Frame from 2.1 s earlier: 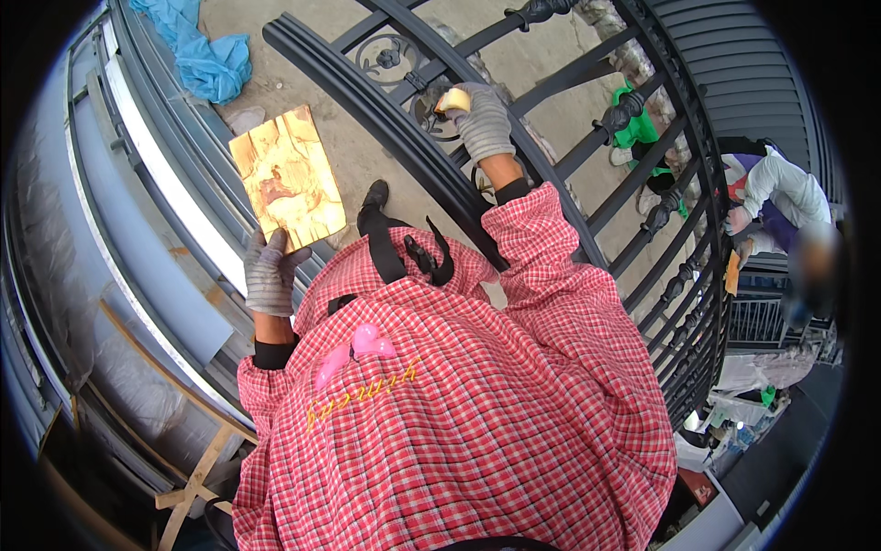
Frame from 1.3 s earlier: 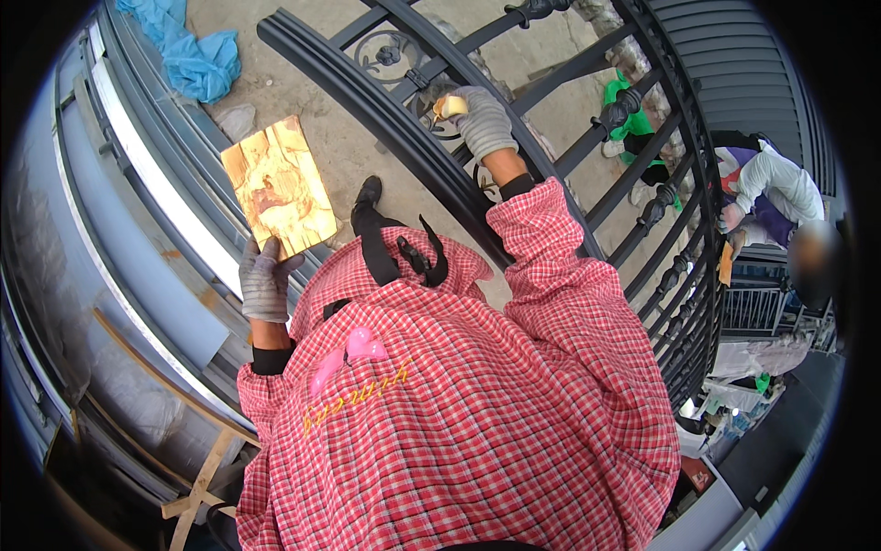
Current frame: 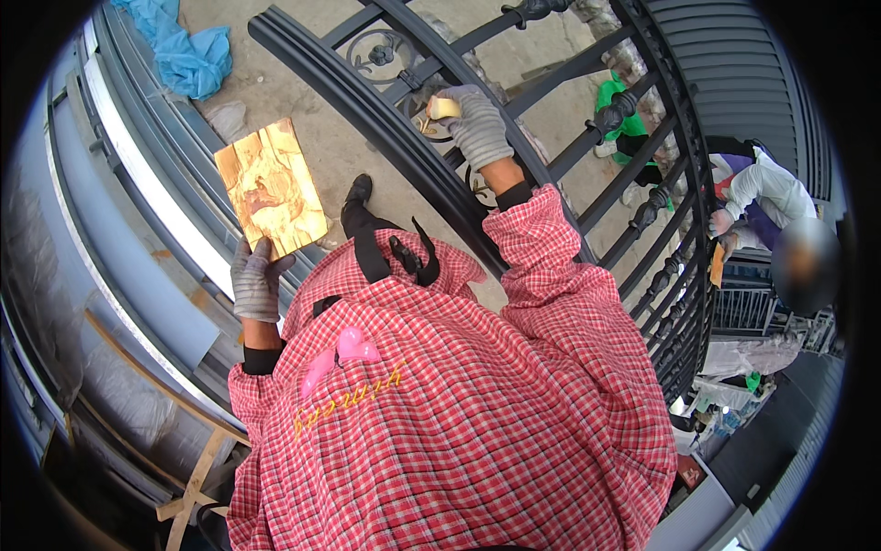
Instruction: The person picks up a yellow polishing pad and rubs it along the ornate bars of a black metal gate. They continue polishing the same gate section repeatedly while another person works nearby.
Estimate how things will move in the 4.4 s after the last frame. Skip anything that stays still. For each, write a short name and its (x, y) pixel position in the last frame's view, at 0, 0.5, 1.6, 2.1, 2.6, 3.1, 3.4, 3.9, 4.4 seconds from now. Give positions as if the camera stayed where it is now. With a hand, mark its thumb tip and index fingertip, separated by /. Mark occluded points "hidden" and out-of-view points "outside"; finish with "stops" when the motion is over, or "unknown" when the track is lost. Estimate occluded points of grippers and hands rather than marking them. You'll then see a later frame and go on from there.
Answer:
gold-stained cardboard palette: (271, 191) (270, 191) (249, 182) (245, 167) (246, 158) (240, 135) (236, 141) (240, 141) (226, 104)
small pale yellow brush: (442, 109) (432, 125) (390, 71) (400, 53) (400, 62) (377, 68) (403, 71) (395, 82) (402, 66)
left hand: (264, 239)/(263, 223) (262, 239)/(260, 224) (246, 230)/(244, 216) (239, 214)/(238, 202) (235, 205)/(236, 192) (225, 179)/(228, 169) (223, 188)/(225, 177) (226, 185)/(228, 175) (208, 147)/(213, 138)
right hand: (448, 115)/(447, 96) (432, 132)/(431, 110) (392, 72)/(392, 55) (397, 59)/(400, 44) (401, 71)/(404, 51) (377, 79)/(377, 61) (406, 75)/(403, 62) (400, 83)/(396, 70) (400, 73)/(408, 56)

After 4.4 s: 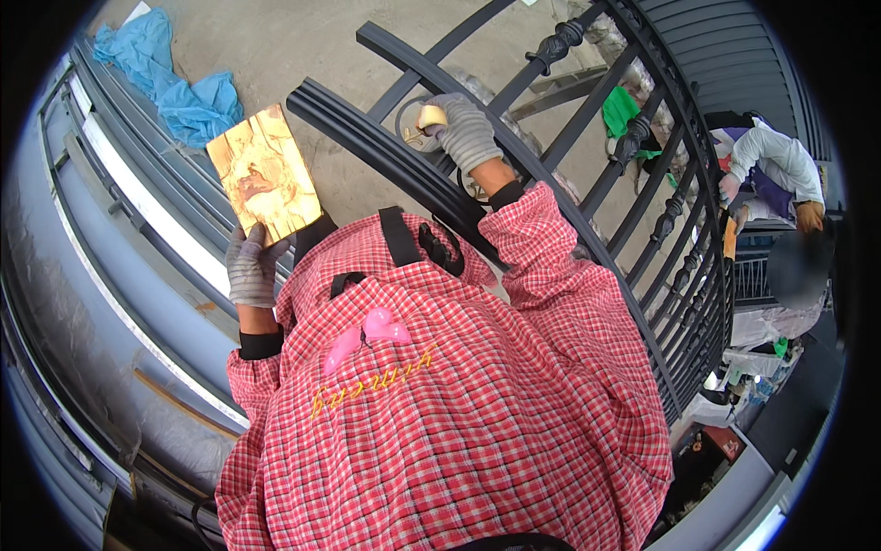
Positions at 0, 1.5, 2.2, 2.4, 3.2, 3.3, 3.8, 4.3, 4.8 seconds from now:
gold-stained cardboard palette: (264, 176) outside (375, 6) (373, 7) (373, 2) (374, 3) (376, 4) outside outside
small pale yellow brush: (431, 117) (439, 150) (448, 136) (450, 135) (440, 134) (438, 128) (486, 190) (498, 190) (479, 165)
left hand: (258, 224)/(257, 210) (318, 9)/(327, 11) (326, 9)/(333, 13) (324, 8)/(332, 12) (324, 2)/(331, 6) (325, 3)/(332, 7) (326, 2)/(334, 5) stops
right hand: (430, 125)/(435, 105) (422, 150)/(452, 150) (434, 133)/(462, 136) (437, 129)/(464, 136) (427, 127)/(455, 135) (424, 123)/(452, 130) (472, 181)/(503, 197) (495, 178)/(512, 198) (462, 154)/(491, 174)

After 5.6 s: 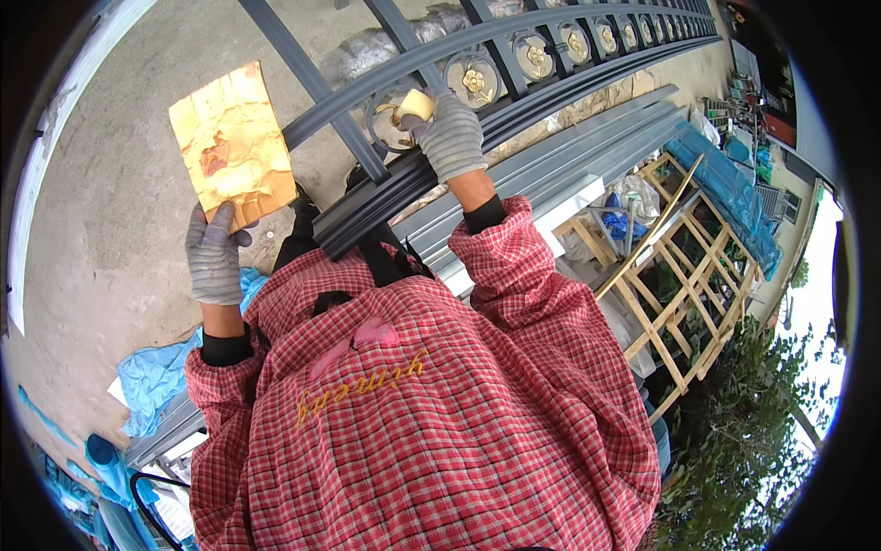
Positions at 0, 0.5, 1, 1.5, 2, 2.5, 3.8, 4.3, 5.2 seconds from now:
gold-stained cardboard palette: (234, 146) (230, 147) (231, 147) (225, 147) (222, 148) (243, 140) (253, 139) (247, 140) (241, 144)
small pale yellow brush: (414, 107) (394, 111) (482, 92) (388, 101) (422, 94) (486, 96) (455, 86) (446, 90) (447, 89)
right hand: (405, 119)/(422, 99) (387, 120)/(403, 99) (474, 96)/(495, 79) (401, 94)/(389, 83) (437, 92)/(430, 82) (469, 107)/(491, 85) (445, 96)/(471, 77) (442, 98)/(466, 81) (441, 100)/(463, 83)

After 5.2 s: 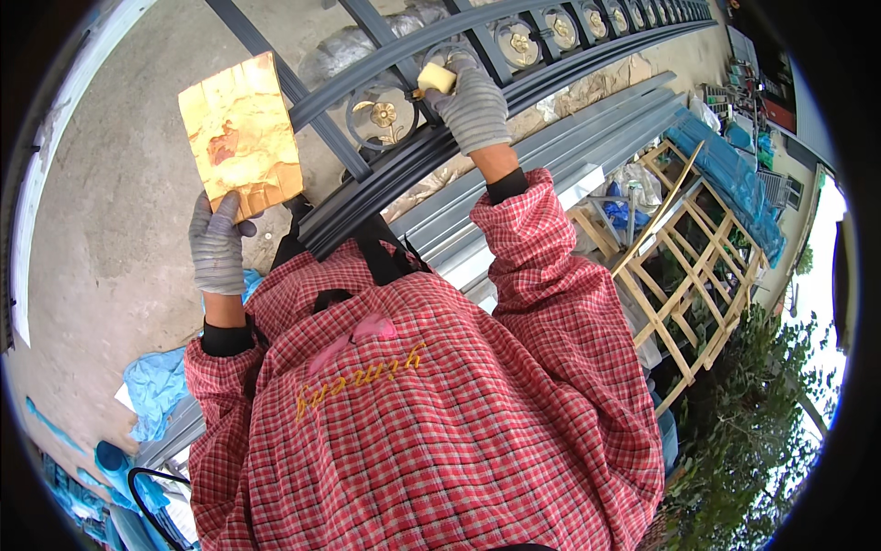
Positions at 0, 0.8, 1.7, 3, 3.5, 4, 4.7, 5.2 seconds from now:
gold-stained cardboard palette: (242, 138) (246, 137) (245, 137) (241, 141) (237, 141) (243, 140) (304, 114) (356, 102)
small pale yellow brush: (435, 80) (463, 50) (466, 48) (475, 50) (469, 43) (455, 57) (439, 70) (506, 63)
left hand: (232, 193)/(231, 180) (235, 195)/(233, 181) (233, 195)/(231, 182) (232, 198)/(230, 184) (228, 199)/(227, 185) (231, 197)/(229, 183) (286, 170)/(283, 155) (340, 149)/(330, 137)
right hand: (430, 91)/(450, 73) (449, 53)/(476, 51) (456, 50)/(483, 50) (468, 50)/(493, 53) (461, 46)/(486, 47) (451, 64)/(466, 48) (427, 80)/(448, 51) (491, 71)/(510, 53)

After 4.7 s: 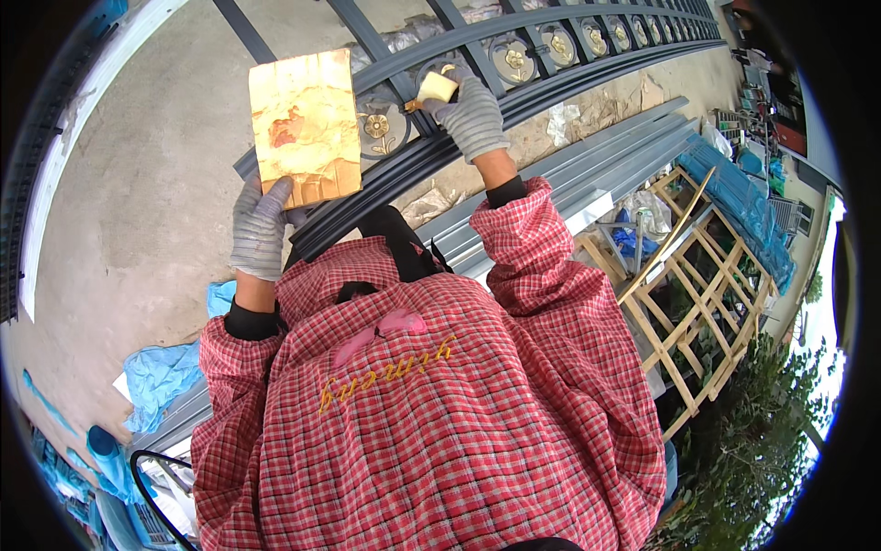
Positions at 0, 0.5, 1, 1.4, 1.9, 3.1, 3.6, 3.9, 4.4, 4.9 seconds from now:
gold-stained cardboard palette: (306, 128) (354, 119) (416, 107) (369, 56) (364, 67) (352, 72) stops
small pale yellow brush: (435, 90) (499, 82) (425, 100) (565, 69) (512, 49) (503, 62) (518, 54) (501, 59) (515, 58) (561, 53)
left hand: (286, 179)/(286, 166) (336, 162)/(330, 151) (395, 143)/(384, 130) (352, 98)/(340, 92) (347, 109)/(335, 102) (336, 112)/(323, 107) (342, 115)/(330, 108) (345, 112)/(333, 105) (337, 116)/(326, 111) (337, 116)/(328, 108)
right hand: (423, 99)/(445, 71) (484, 90)/(504, 72) (433, 115)/(435, 86) (554, 77)/(570, 63) (501, 56)/(520, 45) (503, 70)/(516, 59) (506, 57)/(525, 52) (493, 63)/(508, 52) (509, 63)/(527, 55) (549, 59)/(567, 51)

